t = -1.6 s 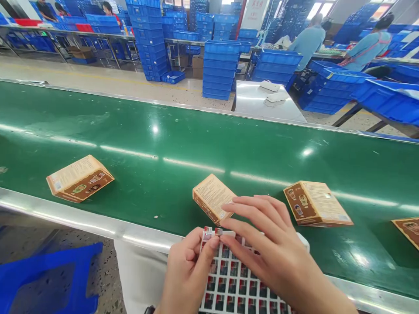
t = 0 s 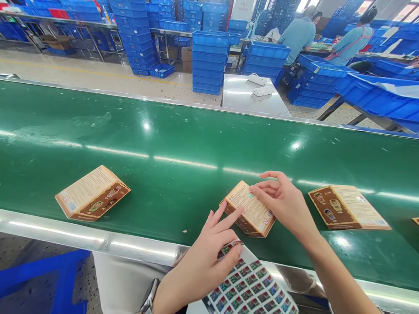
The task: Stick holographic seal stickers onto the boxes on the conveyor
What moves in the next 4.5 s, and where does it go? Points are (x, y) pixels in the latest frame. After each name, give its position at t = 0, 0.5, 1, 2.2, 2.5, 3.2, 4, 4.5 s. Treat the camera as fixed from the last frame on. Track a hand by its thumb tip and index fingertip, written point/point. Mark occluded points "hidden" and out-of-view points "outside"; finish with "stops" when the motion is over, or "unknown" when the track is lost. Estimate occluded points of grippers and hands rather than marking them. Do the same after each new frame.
holographic sticker sheet: (249, 286) (215, 299) (188, 298) outside outside (192, 312) (213, 292) (212, 292)
brown and cream box: (249, 209) (257, 243) stops
brown and cream box: (92, 194) (92, 194) (92, 194) (139, 229) (156, 228) (338, 263) stops
left hand: (241, 247)/(240, 263) (206, 249)/(201, 268) (183, 261)/(182, 276) (161, 287)/(165, 295) (173, 290)/(176, 298) (179, 269)/(177, 254) (193, 261)/(197, 271) (192, 258)/(196, 270)
right hand: (251, 186)/(259, 178) (203, 244)/(198, 250) (185, 261)/(179, 271) (164, 206)/(172, 211) (178, 206)/(184, 207) (206, 263)/(201, 259) (216, 261)/(217, 265) (211, 255)/(214, 267)

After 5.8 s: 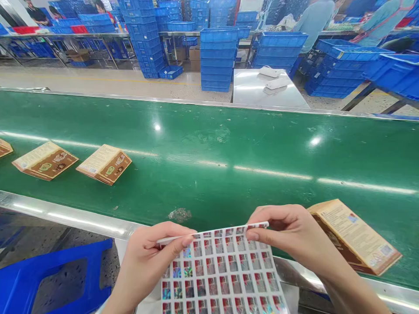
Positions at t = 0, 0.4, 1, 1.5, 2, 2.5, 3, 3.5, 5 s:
holographic sticker sheet: (221, 272) (222, 270) (222, 261) (218, 256) (222, 253) (225, 277) (217, 282) (197, 293) (249, 254)
brown and cream box: (104, 164) (104, 164) (104, 164) (104, 164) (104, 164) (104, 164) (104, 164) (190, 182) (238, 180)
left hand: (191, 235)/(198, 242) (190, 233)/(195, 240) (190, 229)/(194, 245) (205, 235)/(197, 207) (205, 231)/(197, 259) (213, 243)/(207, 274) (206, 243)/(201, 267) (189, 284)/(194, 289) (248, 236)/(250, 244)
right hand: (242, 232)/(246, 238) (247, 230)/(250, 240) (248, 224)/(255, 242) (249, 218)/(253, 237) (251, 221)/(257, 238) (225, 240)/(216, 241) (215, 246)/(208, 252) (204, 185)/(212, 152) (249, 170)/(253, 175)

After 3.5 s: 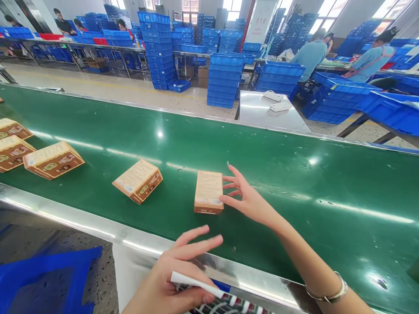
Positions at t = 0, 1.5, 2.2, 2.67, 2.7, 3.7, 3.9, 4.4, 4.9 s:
holographic sticker sheet: (226, 303) (272, 268) (260, 267) (233, 258) (234, 259) (264, 280) (276, 285) (253, 266) (209, 238)
brown and cream box: (209, 192) (265, 191) (405, 238) stops
brown and cream box: (137, 181) (137, 181) (137, 181) (232, 195) (231, 195) (255, 196) (264, 199) (390, 249) (390, 249)
brown and cream box: (54, 160) (54, 160) (54, 160) (54, 160) (54, 160) (54, 160) (54, 160) (54, 160) (179, 185)
left hand: (217, 293)/(222, 298) (270, 250)/(272, 258) (256, 242)/(258, 236) (224, 235)/(228, 246) (222, 234)/(227, 245) (262, 258)/(266, 271) (274, 266)/(278, 275) (243, 241)/(252, 242) (192, 212)/(195, 203)
right hand: (222, 196)/(229, 165) (266, 186)/(268, 190) (270, 245)/(264, 242) (258, 192)/(250, 178) (254, 190)/(247, 176) (257, 189)/(257, 194) (266, 185)/(275, 178) (277, 237)/(268, 232) (269, 230)/(267, 235)

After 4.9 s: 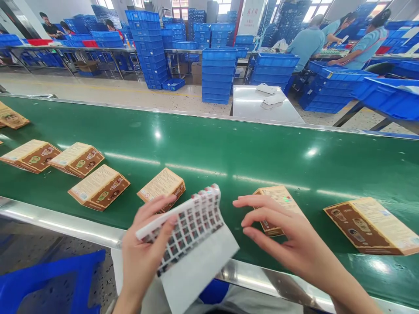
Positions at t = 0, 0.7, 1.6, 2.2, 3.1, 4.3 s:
holographic sticker sheet: (190, 240) (194, 276) (231, 291) (210, 272) (196, 288) (245, 310)
brown and cream box: (162, 188) (175, 202) (211, 206) outside stops
brown and cream box: (99, 188) (99, 188) (99, 188) (99, 188) (160, 217) (216, 226)
left hand: (173, 215)/(176, 205) (187, 249)/(191, 261) (225, 266)/(224, 282) (202, 247)/(208, 260) (188, 264)/(191, 280) (232, 301)/(239, 312)
right hand: (247, 228)/(245, 234) (193, 185)/(196, 192) (214, 189)/(223, 182) (237, 244)/(230, 246) (199, 195)/(197, 197) (232, 191)/(237, 186)

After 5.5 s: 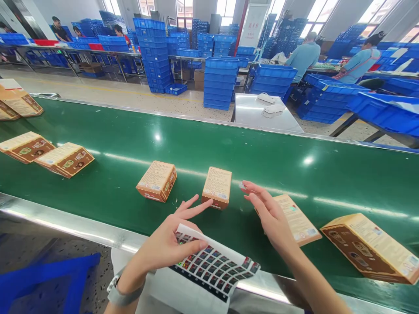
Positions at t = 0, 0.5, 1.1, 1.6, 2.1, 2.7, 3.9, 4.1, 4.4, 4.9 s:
holographic sticker sheet: (213, 264) (233, 261) (258, 261) (282, 272) (241, 248) (249, 263) (277, 261) (254, 250) (244, 252) (196, 239)
brown and cream box: (217, 188) (234, 185) (255, 184) (282, 189) (396, 216) stops
brown and cream box: (156, 181) (156, 181) (156, 181) (156, 181) (156, 181) (246, 190) (309, 194) stops
brown and cream box: (65, 160) (65, 160) (65, 160) (65, 160) (65, 160) (65, 160) (65, 160) (65, 160) (65, 160) (192, 179)
left hand: (208, 242)/(205, 255) (235, 236)/(240, 242) (260, 237)/(265, 246) (279, 248)/(283, 259) (236, 219)/(240, 227) (245, 233)/(247, 245) (270, 235)/(273, 247) (248, 224)/(250, 238) (237, 220)/(236, 238) (188, 210)/(191, 209)
right hand: (251, 194)/(244, 186) (240, 174)/(238, 178) (256, 177)/(256, 181) (284, 174)/(288, 171) (281, 218)/(273, 218) (256, 177)/(252, 181) (310, 192)/(300, 188) (307, 227)/(292, 222) (294, 226)/(291, 229) (254, 196)/(246, 191)

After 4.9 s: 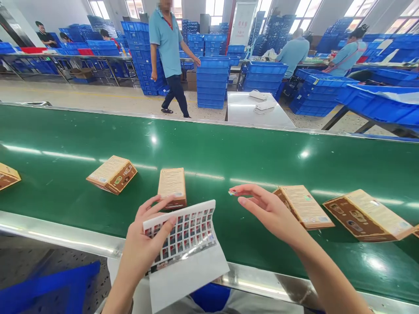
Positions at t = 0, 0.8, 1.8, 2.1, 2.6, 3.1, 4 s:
holographic sticker sheet: (183, 246) (205, 265) (216, 256) (232, 263) (236, 289) (229, 284) (215, 260)
brown and cream box: (172, 188) (183, 195) (225, 196) stops
brown and cream box: (112, 174) (112, 174) (112, 174) (112, 174) (112, 174) (112, 174) (222, 186)
left hand: (175, 217)/(179, 215) (200, 233)/(203, 248) (198, 226)/(200, 229) (210, 233)/(211, 215) (229, 250)/(229, 250) (222, 242)/(221, 255) (220, 227)/(218, 237)
right hand: (240, 198)/(233, 193) (195, 180)/(194, 185) (249, 235)/(240, 206) (239, 235)/(234, 225) (242, 245)/(243, 252) (236, 240)/(237, 249) (231, 173)/(232, 162)

